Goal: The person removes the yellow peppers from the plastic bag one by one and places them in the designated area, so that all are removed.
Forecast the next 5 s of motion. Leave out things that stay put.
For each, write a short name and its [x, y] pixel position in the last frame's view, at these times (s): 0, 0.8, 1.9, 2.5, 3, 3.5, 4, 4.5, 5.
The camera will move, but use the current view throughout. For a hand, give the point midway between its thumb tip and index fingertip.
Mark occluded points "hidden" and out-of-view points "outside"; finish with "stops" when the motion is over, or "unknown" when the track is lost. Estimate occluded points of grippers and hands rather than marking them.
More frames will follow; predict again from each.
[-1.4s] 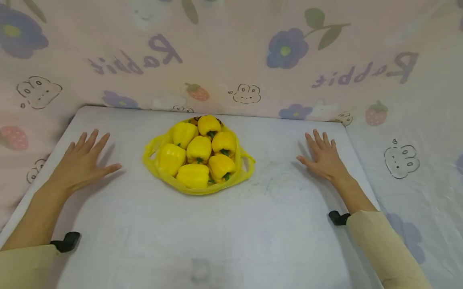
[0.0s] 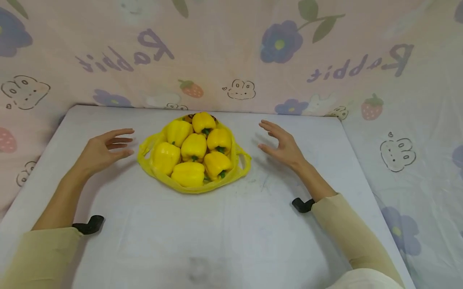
yellow bell pepper: [219, 140] [219, 140] [219, 140] [222, 136] [229, 128] [237, 122] [245, 120] [255, 118] [257, 118]
left hand: [134, 141] [154, 137] [163, 136] [164, 135] [162, 136] [158, 136] stops
right hand: [262, 135] [237, 133] [217, 137] [221, 133] [228, 124] [239, 119] [247, 115] [259, 113] [261, 113]

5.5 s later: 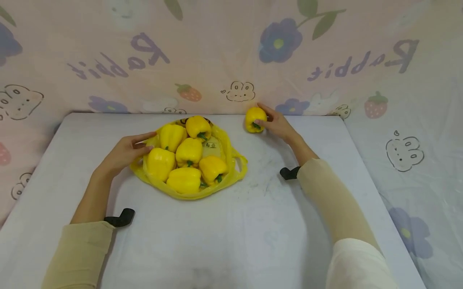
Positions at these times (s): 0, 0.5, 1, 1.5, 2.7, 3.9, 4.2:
right hand: [258, 111] [260, 110] [265, 109] [258, 116] [234, 146] [213, 166] [211, 167]

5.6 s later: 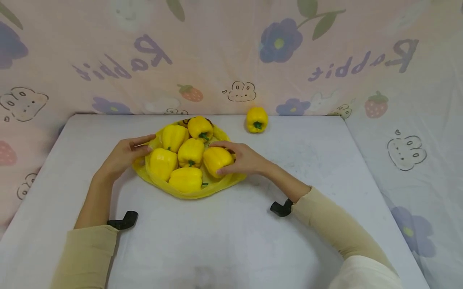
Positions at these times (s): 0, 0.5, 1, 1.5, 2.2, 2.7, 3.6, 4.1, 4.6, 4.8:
yellow bell pepper: [218, 161] [226, 152] [237, 144] [249, 136] [269, 123] [281, 116] [281, 116] [279, 120] stops
right hand: [214, 158] [223, 150] [232, 143] [246, 133] [267, 118] [280, 109] [283, 109] [281, 111] [283, 110] [283, 108]

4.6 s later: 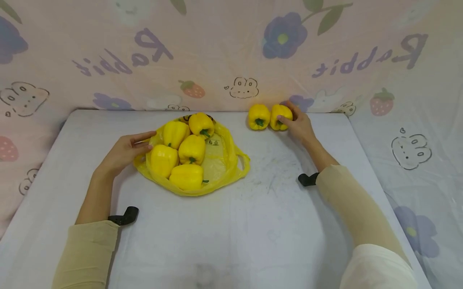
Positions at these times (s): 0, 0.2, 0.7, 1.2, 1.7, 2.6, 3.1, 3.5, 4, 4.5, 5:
yellow bell pepper: [201, 124] [201, 124] [201, 124] [201, 124] [201, 124] [201, 124] [200, 124] [200, 123] [203, 120] [210, 115] [222, 109]
right hand: [285, 107] [285, 105] [276, 99] [257, 98] [235, 101] [206, 113] [200, 117] [198, 120] [201, 117] [207, 111] [220, 104]

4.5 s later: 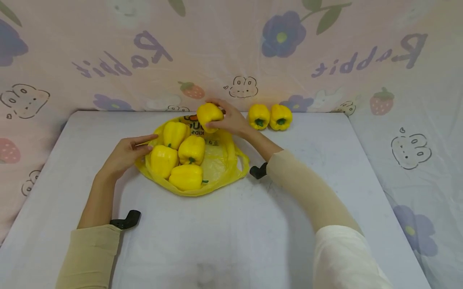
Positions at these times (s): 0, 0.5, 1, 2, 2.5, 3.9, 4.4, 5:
yellow bell pepper: [210, 116] [222, 110] [237, 106] [272, 95] [290, 96] [304, 111] [301, 118] [301, 118]
right hand: [207, 111] [219, 105] [234, 101] [272, 88] [290, 88] [309, 103] [304, 109] [304, 109]

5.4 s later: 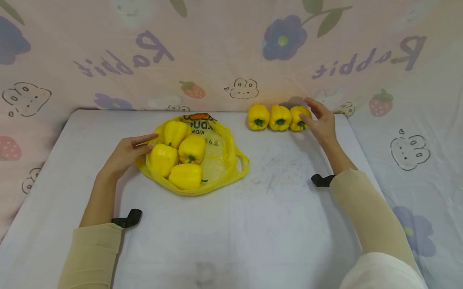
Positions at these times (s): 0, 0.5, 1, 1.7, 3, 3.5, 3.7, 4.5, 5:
yellow bell pepper: [192, 149] [192, 149] [192, 149] [192, 149] [191, 148] [192, 146] [195, 143] [217, 133] [232, 132]
right hand: [306, 106] [289, 109] [268, 121] [236, 130] [194, 143] [194, 140] [196, 138] [218, 127] [234, 126]

